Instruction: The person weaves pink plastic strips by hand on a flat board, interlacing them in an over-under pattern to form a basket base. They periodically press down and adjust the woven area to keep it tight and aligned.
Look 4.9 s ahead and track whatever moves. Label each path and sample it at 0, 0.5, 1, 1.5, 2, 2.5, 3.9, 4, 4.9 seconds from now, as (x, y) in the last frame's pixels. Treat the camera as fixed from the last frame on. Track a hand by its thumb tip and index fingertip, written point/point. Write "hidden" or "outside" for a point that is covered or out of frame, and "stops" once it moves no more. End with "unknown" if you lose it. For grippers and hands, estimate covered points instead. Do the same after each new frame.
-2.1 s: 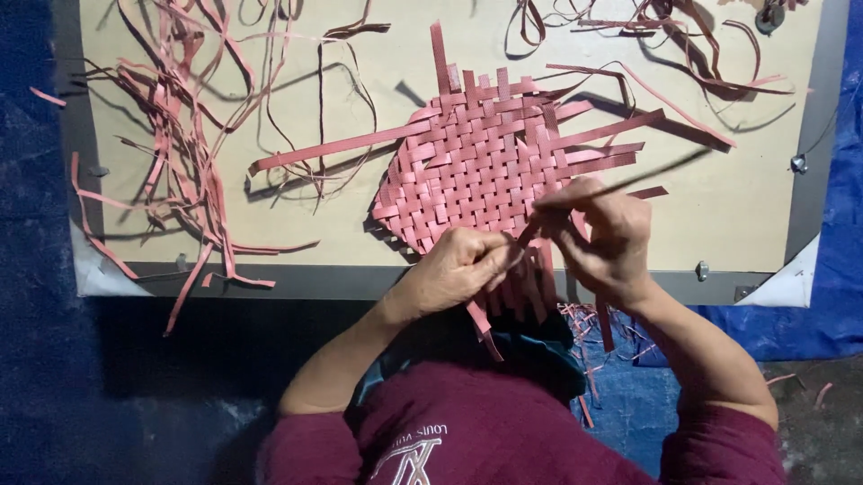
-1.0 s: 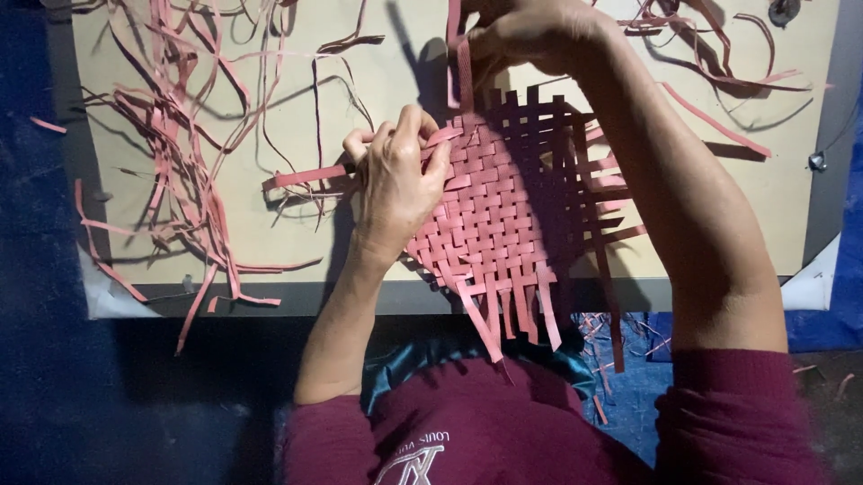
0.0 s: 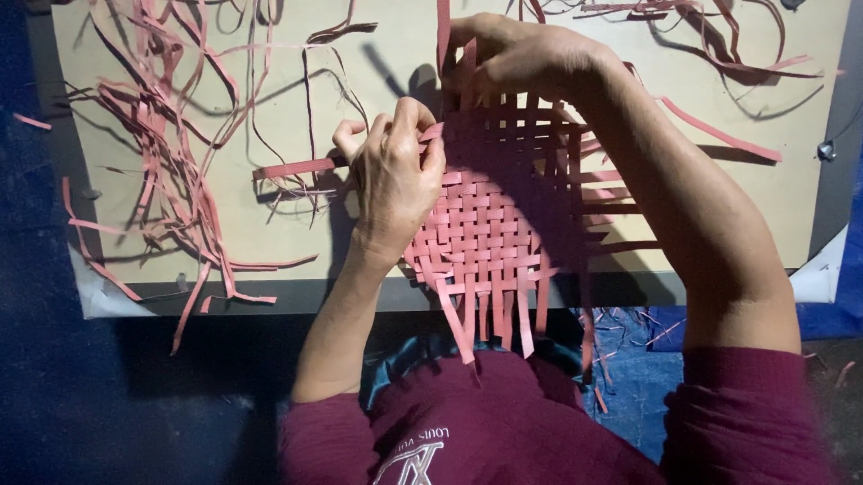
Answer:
long pink plastic strip: (444, 27) (457, 29) (469, 32) (486, 38) stops
left hand: (433, 129)/(428, 127) (437, 127)/(430, 125) (431, 138)/(432, 128) (455, 137)/(434, 88) (466, 154)/(501, 106) (463, 160)/(499, 115) (460, 142)/(488, 115) (460, 139)/(489, 114) (461, 139)/(495, 112)
right hand: (487, 77)/(433, 80) (452, 91)/(440, 75) (447, 114)/(464, 102) (540, 26)/(540, 17) (544, 169)/(535, 127) (545, 167)/(542, 118) (588, 163)/(582, 124) (585, 159)/(573, 130) (544, 142)/(511, 114)

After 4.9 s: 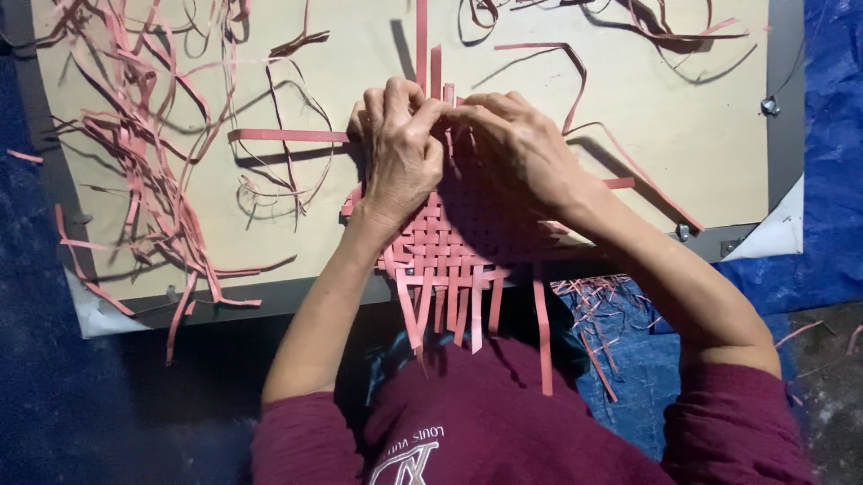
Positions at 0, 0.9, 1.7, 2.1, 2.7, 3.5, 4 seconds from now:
long pink plastic strip: (422, 43) (441, 40) (493, 108) (477, 106) (464, 105) (440, 61) (435, 58)
left hand: (415, 138)/(442, 110) (428, 109)/(420, 100) (411, 110)/(424, 114) (423, 126)/(433, 103) (413, 129)/(434, 103) (402, 130)/(419, 108) (405, 143)/(420, 108)
right hand: (490, 132)/(453, 108) (463, 138)/(442, 112) (474, 117)/(461, 94) (483, 113)/(460, 108) (476, 117)/(458, 115) (461, 128)/(471, 111) (462, 130)/(471, 112)

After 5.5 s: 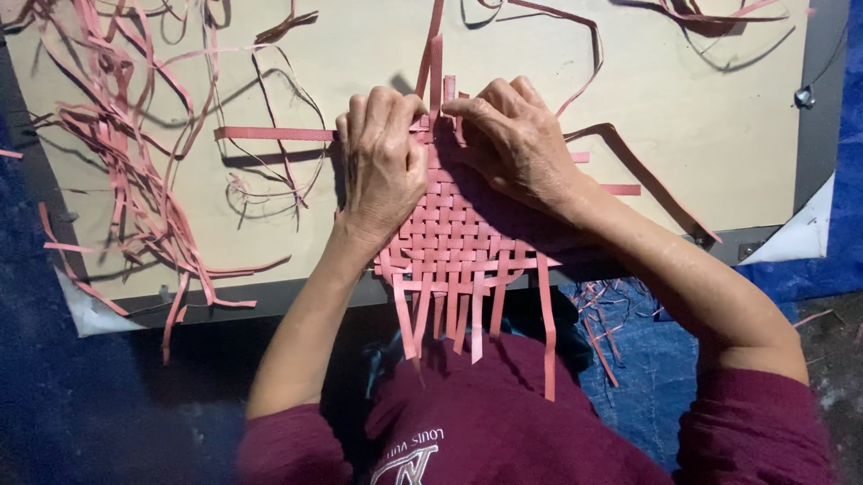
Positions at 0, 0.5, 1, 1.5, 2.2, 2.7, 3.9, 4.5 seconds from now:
long pink plastic strip: (430, 44) (428, 41) (428, 42) (425, 45) (454, 91) (449, 71) (498, 101) (478, 112)
left hand: (396, 136)/(417, 113) (401, 136)/(417, 116) (404, 106)/(405, 99) (418, 99)/(414, 113) (424, 108)/(423, 106) (432, 105)/(417, 116) (423, 114)/(430, 113) (422, 128)/(429, 116)
right hand: (455, 138)/(450, 103) (456, 134)/(450, 103) (450, 141)/(443, 113) (455, 139)/(439, 111) (448, 138)/(434, 112) (469, 68)/(447, 43) (444, 108)/(455, 117) (482, 83)/(489, 71)

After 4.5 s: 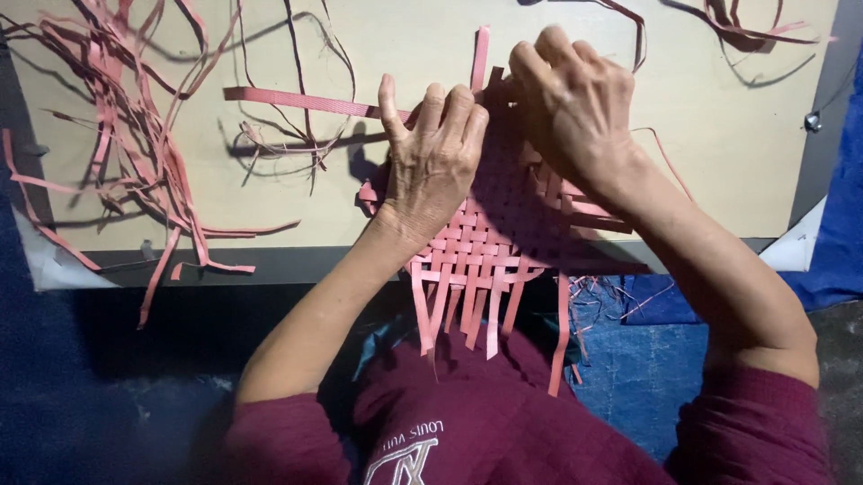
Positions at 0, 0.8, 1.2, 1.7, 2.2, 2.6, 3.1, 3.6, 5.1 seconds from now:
pink woven basket base: (476, 195) (482, 197) (485, 179) (494, 169) (500, 171) (499, 164) stops
long pink plastic strip: (522, 101) (491, 110) (531, 81) (549, 80) (524, 16) (527, 37) (540, 46) (552, 65) (558, 77)
left hand: (459, 110)/(470, 98) (466, 120)/(468, 105) (460, 84)/(462, 73) (490, 86)/(524, 42) (516, 49)/(517, 52) (513, 48)/(509, 36) (524, 49)/(509, 63) (516, 50)/(513, 67) (513, 53)/(548, 56)
right hand: (524, 73)/(534, 61) (504, 136)/(509, 140) (583, 73)/(589, 107) (586, 69)/(598, 95) (581, 74)/(597, 46) (532, 84)/(526, 54) (529, 84)/(532, 72) (576, 62)/(576, 45) (593, 93)/(580, 85)

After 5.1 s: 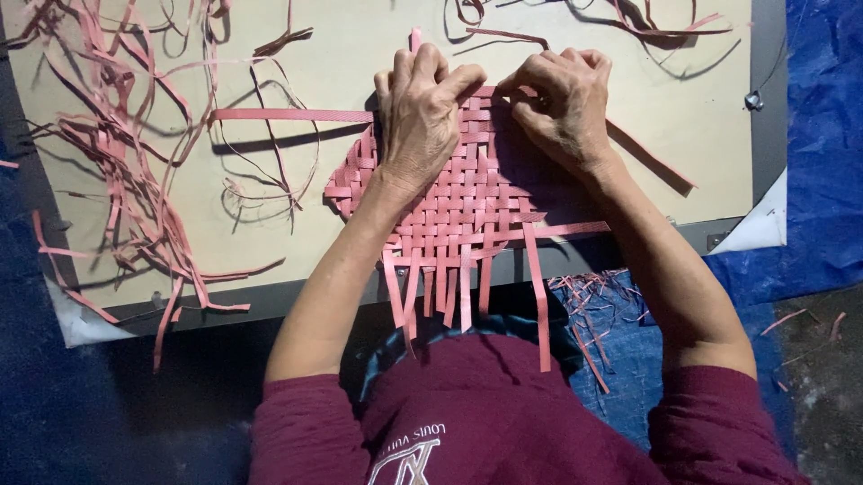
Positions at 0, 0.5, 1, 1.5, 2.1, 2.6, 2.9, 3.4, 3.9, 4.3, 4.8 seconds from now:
pink woven basket base: (445, 178) (440, 181) (425, 179) (420, 180) (417, 180) (416, 184) (425, 175) (425, 178) (420, 179) (432, 176) (433, 180)
long pink plastic strip: (485, 92) (474, 73) (434, 62) (439, 60) (441, 61) (441, 62) (446, 61) (444, 63) (445, 66) (437, 55) (438, 62)
left hand: (443, 78)/(475, 75) (448, 72)/(449, 72) (414, 71)/(410, 69) (418, 66)/(412, 64) (426, 68)/(428, 64) (433, 79)/(432, 70) (430, 75)/(434, 71) (428, 77)/(434, 76) (418, 77)/(440, 78) (417, 71)/(425, 51) (438, 113)/(414, 64)
right hand: (518, 101)/(505, 95) (557, 80)/(534, 57) (471, 106)/(459, 59) (446, 117)/(451, 73) (442, 125)/(447, 71) (509, 89)/(477, 69) (507, 232)/(518, 242) (495, 253)/(513, 262) (499, 259)/(512, 268) (511, 252)/(523, 234) (505, 198)/(500, 145)

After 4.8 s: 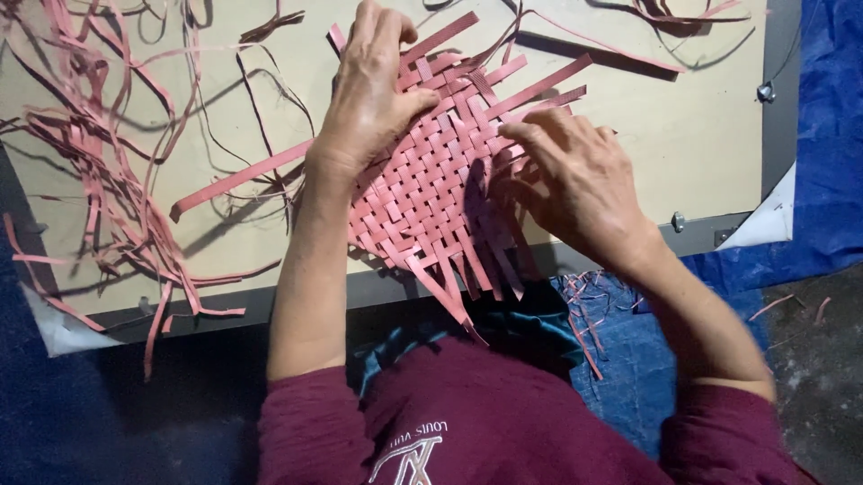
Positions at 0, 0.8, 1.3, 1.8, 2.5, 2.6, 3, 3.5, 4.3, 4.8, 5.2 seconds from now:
pink woven basket base: (434, 164) (440, 169) (442, 168) (438, 168) (438, 170) (436, 169) (440, 169) (444, 173) (449, 183) stops
long pink plastic strip: (440, 36) (433, 48) (437, 51) (436, 65) (440, 62) (439, 61) (442, 63) (444, 70) (459, 81) stops
left hand: (439, 92)/(414, 39) (440, 100)/(401, 56) (440, 100)/(406, 54) (448, 104)/(404, 32) (440, 95)/(425, 41) (429, 73)/(424, 51) (433, 63)/(431, 70) (434, 73)/(431, 83) (453, 78)/(450, 82) (456, 76)/(448, 77) (458, 84)/(449, 78)
right hand: (510, 182)/(506, 127) (521, 148)/(507, 84) (451, 35)/(444, 33) (468, 43)/(448, 56) (476, 41)/(457, 50) (475, 46)/(457, 48) (471, 48)/(458, 48) (477, 50)/(458, 46) (465, 67)/(464, 74) (471, 72)/(466, 82) (480, 87)/(464, 67)

